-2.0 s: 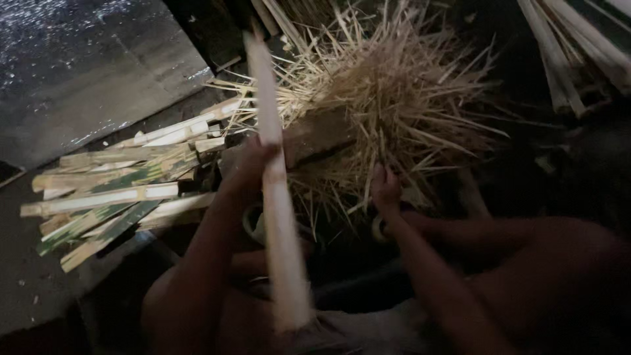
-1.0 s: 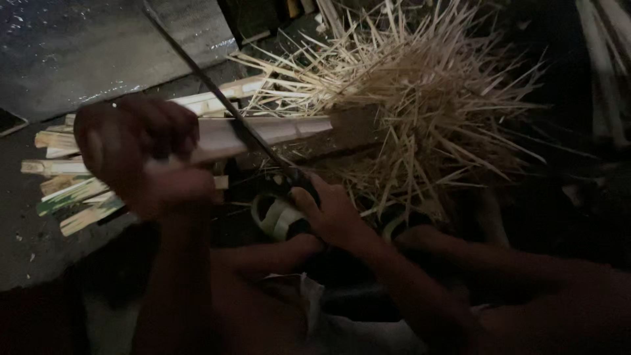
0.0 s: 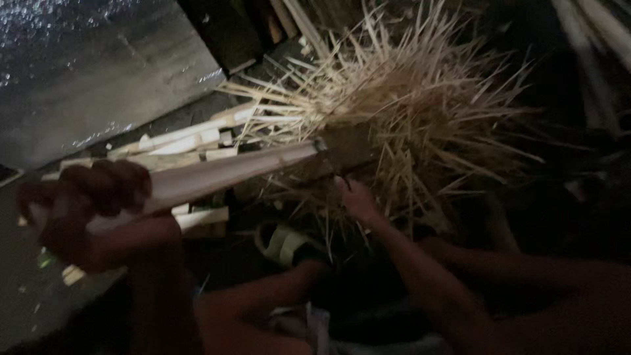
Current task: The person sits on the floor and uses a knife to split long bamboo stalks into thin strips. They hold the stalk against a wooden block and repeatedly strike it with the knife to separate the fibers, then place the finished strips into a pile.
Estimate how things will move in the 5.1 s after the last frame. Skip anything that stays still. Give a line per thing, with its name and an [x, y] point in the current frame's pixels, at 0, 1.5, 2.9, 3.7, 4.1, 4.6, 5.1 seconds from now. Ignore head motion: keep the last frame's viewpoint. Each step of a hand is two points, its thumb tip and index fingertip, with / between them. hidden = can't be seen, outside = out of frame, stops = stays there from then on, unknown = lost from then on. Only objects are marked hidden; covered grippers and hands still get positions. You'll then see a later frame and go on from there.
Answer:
long split bamboo slat: [202, 177] [239, 173] [214, 181] [215, 171] [213, 166] [198, 163] [210, 170]
long knife with dark handle: [324, 158] [305, 148] [313, 164] [327, 165] [214, 146] [304, 164] [305, 153]
left hand: [90, 186]/[84, 185] [199, 160]/[217, 168] [58, 234]/[105, 215] [45, 216]/[119, 197] [44, 213]/[113, 197] [27, 190]/[88, 183] [77, 202]/[118, 186]
right hand: [336, 179]/[347, 197] [344, 204]/[345, 217] [323, 189]/[332, 197] [341, 191]/[345, 187] [314, 217]/[320, 216] [333, 187]/[334, 190] [319, 192]/[328, 190]

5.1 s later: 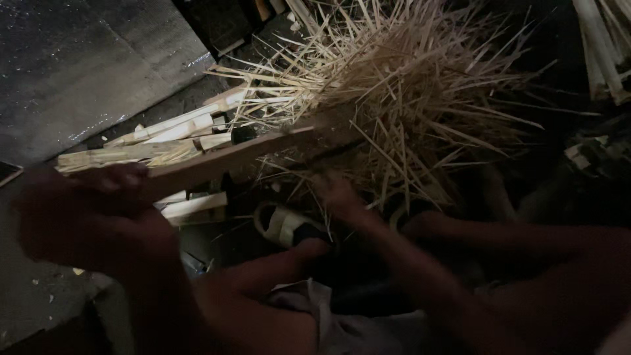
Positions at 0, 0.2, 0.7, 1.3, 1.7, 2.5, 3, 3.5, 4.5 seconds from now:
long split bamboo slat: [192, 172] [188, 174] [186, 173] [198, 160] [200, 154] [186, 146] [189, 147] [180, 148] [176, 139]
long knife with dark handle: [293, 146] [302, 151] [319, 154] [338, 157] [336, 157] [329, 156] [293, 140] [254, 170] [233, 129]
left hand: [59, 216]/[101, 197] [28, 214]/[82, 202] [10, 197]/[67, 179] [43, 164]/[86, 165] [147, 147]/[108, 134] [144, 143]/[71, 111] [146, 141]/[99, 141] [128, 134]/[99, 145] [110, 137]/[99, 154]
right hand: [310, 183]/[321, 181] [318, 180]/[334, 189] [309, 202]/[324, 206] [346, 183]/[355, 191] [349, 193]/[356, 204] [340, 179]/[350, 194] [314, 188]/[323, 199] [313, 215]/[317, 204] [314, 197]/[327, 213]

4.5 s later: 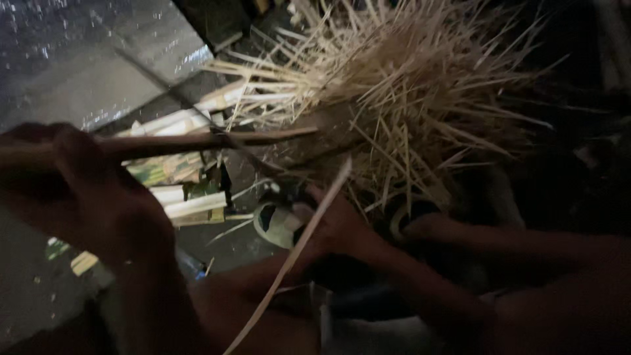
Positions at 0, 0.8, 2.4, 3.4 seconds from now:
long split bamboo slat: [158, 146] [144, 147] [149, 158] [149, 158]
long knife with dark handle: [219, 133] [245, 156] [314, 153] [326, 83]
left hand: [74, 153]/[64, 171] [48, 161]/[52, 173] [133, 150]/[127, 152] [357, 174]/[342, 170]
right hand: [304, 201]/[319, 216] [313, 201]/[321, 197] [331, 197]/[339, 189] [335, 122]/[342, 106]

